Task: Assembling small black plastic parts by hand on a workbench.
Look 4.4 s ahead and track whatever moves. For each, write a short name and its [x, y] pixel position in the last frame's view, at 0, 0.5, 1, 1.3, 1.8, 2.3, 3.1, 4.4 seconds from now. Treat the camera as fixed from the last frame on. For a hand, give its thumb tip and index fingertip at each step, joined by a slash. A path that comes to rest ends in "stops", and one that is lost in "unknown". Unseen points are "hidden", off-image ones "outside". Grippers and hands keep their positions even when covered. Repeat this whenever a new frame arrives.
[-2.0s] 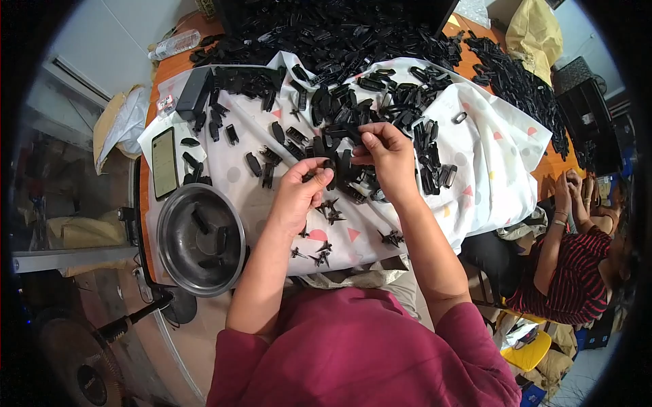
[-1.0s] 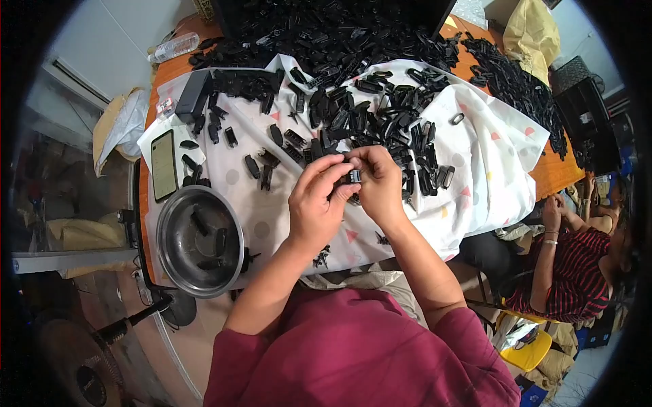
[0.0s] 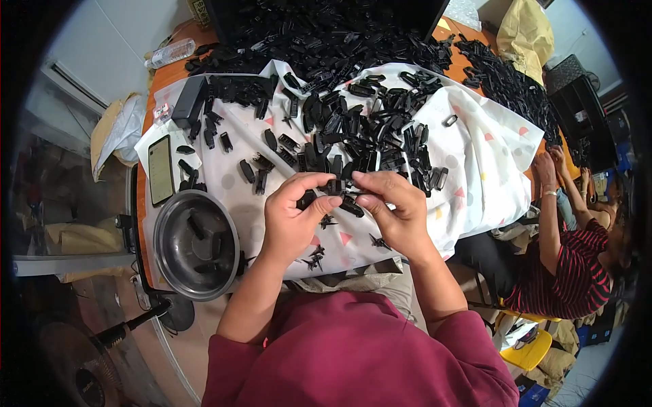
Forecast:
black plastic shell: [319, 192] [322, 206] [294, 222] hidden hidden hidden hidden hidden
black plastic clip frame: [352, 188] [345, 206] [307, 211] hidden hidden hidden hidden hidden
black plastic shell: hidden hidden hidden hidden hidden [338, 188] [329, 170] [324, 207]
black plastic clip frame: hidden hidden hidden hidden [380, 183] [386, 195] [357, 166] [350, 207]
left hand: [338, 198]/[332, 180] [336, 211]/[334, 194] [285, 194]/[296, 199] [311, 199]/[312, 193] [339, 203]/[340, 199] [334, 191]/[336, 189] [320, 172]/[322, 161] [341, 215]/[339, 196]
right hand: [361, 200]/[357, 178] [356, 219]/[352, 197] [339, 191]/[342, 185] [362, 171]/[356, 170] [380, 183]/[386, 178] [382, 202]/[384, 192] [354, 167]/[364, 163] [359, 222]/[355, 201]

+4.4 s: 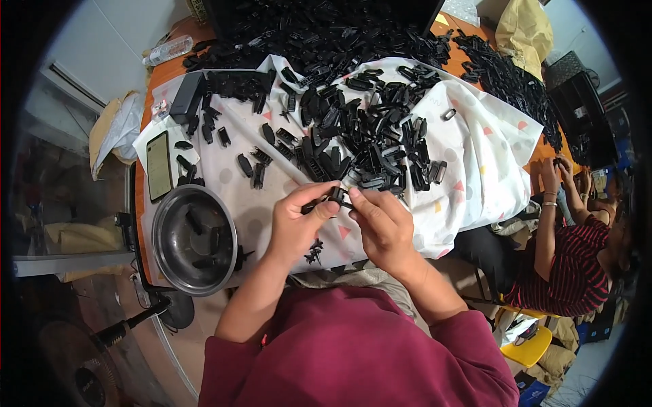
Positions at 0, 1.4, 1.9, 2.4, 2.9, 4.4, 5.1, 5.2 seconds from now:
black plastic shell: hidden [308, 180] [315, 189] [318, 201] [317, 215] hidden hidden hidden
black plastic clip frame: hidden [349, 168] [347, 184] [341, 197] [337, 206] hidden hidden hidden
left hand: [338, 208]/[335, 189] [323, 184]/[317, 165] [329, 195]/[325, 175] [327, 207]/[324, 188] [329, 206]/[331, 195] [308, 182]/[309, 180] [332, 204]/[329, 179] [333, 205]/[330, 181]
right hand: [356, 215]/[351, 193] [350, 178]/[349, 170] [361, 180]/[353, 179] [352, 193]/[351, 190] [336, 217]/[338, 197] [364, 177]/[364, 161] [375, 202]/[374, 181] [371, 204]/[370, 183]

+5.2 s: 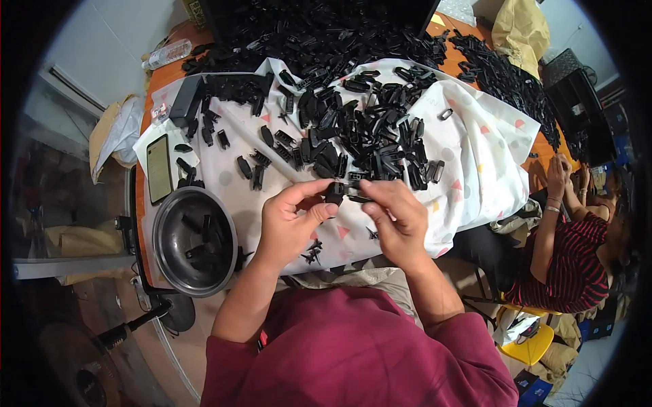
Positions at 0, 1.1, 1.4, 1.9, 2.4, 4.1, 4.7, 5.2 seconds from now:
black plastic shell: [332, 193] [322, 202] hidden hidden hidden hidden hidden hidden
black plastic shell: hidden hidden [308, 161] [315, 179] [311, 197] hidden hidden hidden
black plastic clip frame: hidden hidden hidden [346, 156] [341, 192] hidden hidden hidden
black plastic shell: hidden hidden hidden hidden hidden [297, 163] [310, 185] [316, 191]
black plastic clip frame: hidden hidden hidden hidden hidden [356, 137] [345, 159] [346, 179]
left hand: [331, 205]/[329, 180] [314, 191]/[318, 184] [317, 182]/[319, 170] [331, 181]/[328, 166] [332, 206]/[324, 179] [299, 169]/[291, 157] [324, 190]/[319, 169] [328, 194]/[326, 173]
right hand: [369, 203]/[368, 183] [345, 203]/[348, 195] [366, 136]/[357, 130] [342, 156]/[343, 141] [356, 182]/[353, 184] [365, 139]/[367, 133] [342, 156]/[345, 140] [358, 162]/[356, 160]

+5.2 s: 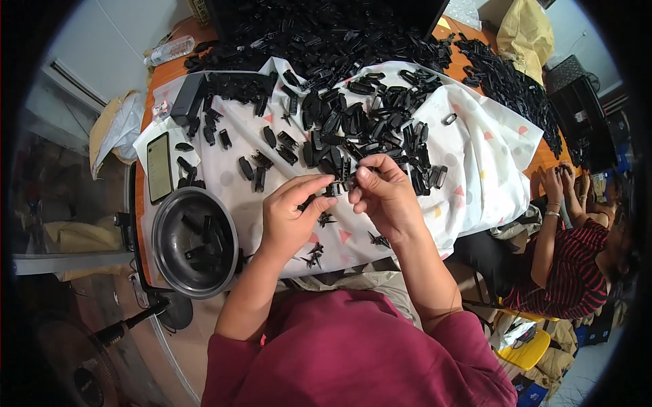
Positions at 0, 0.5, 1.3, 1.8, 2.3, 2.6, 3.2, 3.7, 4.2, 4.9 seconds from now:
black plastic shell: [318, 195] [330, 195] [317, 198] [257, 241] hidden hidden hidden hidden hidden hidden
black plastic shell: hidden hidden hidden hidden hidden hidden [298, 159] [317, 178] [325, 197] hidden
black plastic clip frame: hidden hidden hidden hidden hidden hidden hidden [342, 171] [340, 198] hidden
left hand: [330, 198]/[329, 177] [328, 201]/[332, 182] [327, 199]/[324, 183] [247, 241]/[249, 227] [317, 169]/[313, 164] [323, 173]/[317, 172] [290, 159]/[287, 157] [314, 180]/[312, 161] [327, 206]/[325, 186] [314, 169]/[312, 166]
right hand: [361, 167]/[360, 164] [361, 178]/[359, 177] [339, 199]/[346, 189] [300, 230]/[303, 227] [368, 142]/[371, 135] [358, 154]/[355, 145] [319, 164]/[320, 151] [339, 183]/[337, 162] [352, 210]/[343, 188] [368, 179]/[378, 170]

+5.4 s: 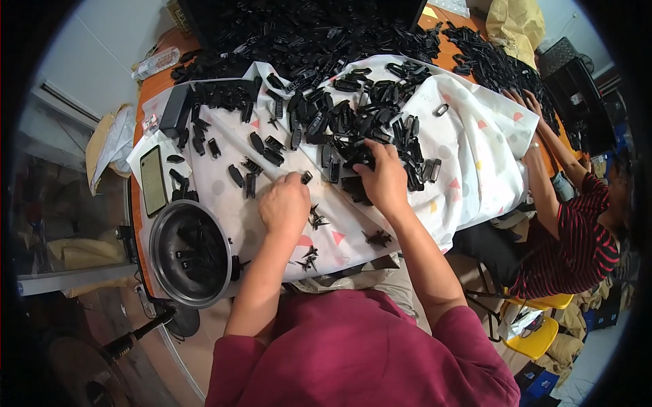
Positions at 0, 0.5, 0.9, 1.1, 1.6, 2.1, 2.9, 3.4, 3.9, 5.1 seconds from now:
black plastic shell: [306, 178] [310, 173] [323, 180] [327, 180] [318, 185] [299, 174] [313, 182] [317, 192] [320, 208] hidden
black plastic clip frame: hidden [372, 168] [355, 176] [353, 175] [349, 175] hidden hidden hidden hidden hidden
black plastic clip frame: hidden hidden hidden hidden hidden hidden [355, 172] [345, 185] [344, 203] hidden
left hand: [297, 187]/[294, 181] [314, 185]/[303, 178] [332, 183]/[331, 173] [340, 186]/[338, 174] [331, 188]/[329, 173] [312, 175]/[309, 163] [326, 187]/[323, 169] [336, 198]/[331, 176] [337, 216]/[332, 194] [328, 176]/[318, 167]
right hand: [360, 167]/[367, 151] [381, 175]/[376, 161] [359, 185]/[361, 172] [357, 186]/[359, 172] [353, 183]/[353, 166] [358, 168]/[354, 146] [353, 183]/[357, 165] [364, 175]/[356, 169] [353, 194]/[353, 197] [356, 149]/[357, 134]

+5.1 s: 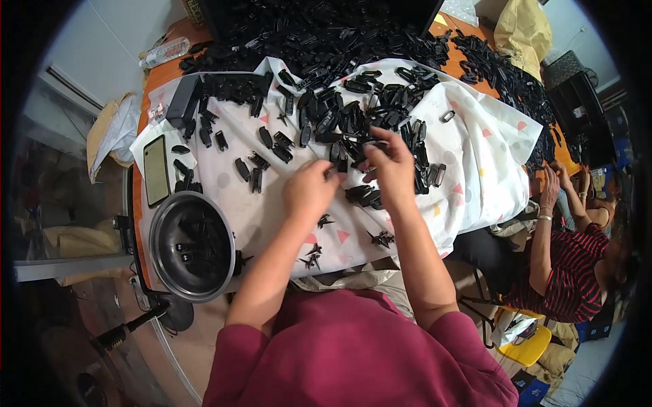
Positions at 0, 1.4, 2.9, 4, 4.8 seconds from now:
black plastic shell: [331, 173] [334, 197] hidden hidden hidden
black plastic clip frame: [375, 148] [360, 192] hidden hidden hidden
black plastic shell: hidden hidden [342, 207] [349, 202] [191, 229]
black plastic clip frame: hidden hidden [383, 176] [362, 203] hidden
left hand: [335, 175]/[325, 166] [343, 195]/[344, 183] [356, 185]/[360, 165] [352, 217]/[351, 192] [205, 223]/[196, 211]
right hand: [366, 150]/[367, 135] [354, 209]/[358, 189] [386, 179]/[389, 162] [368, 201]/[377, 202] [375, 194]/[375, 178]

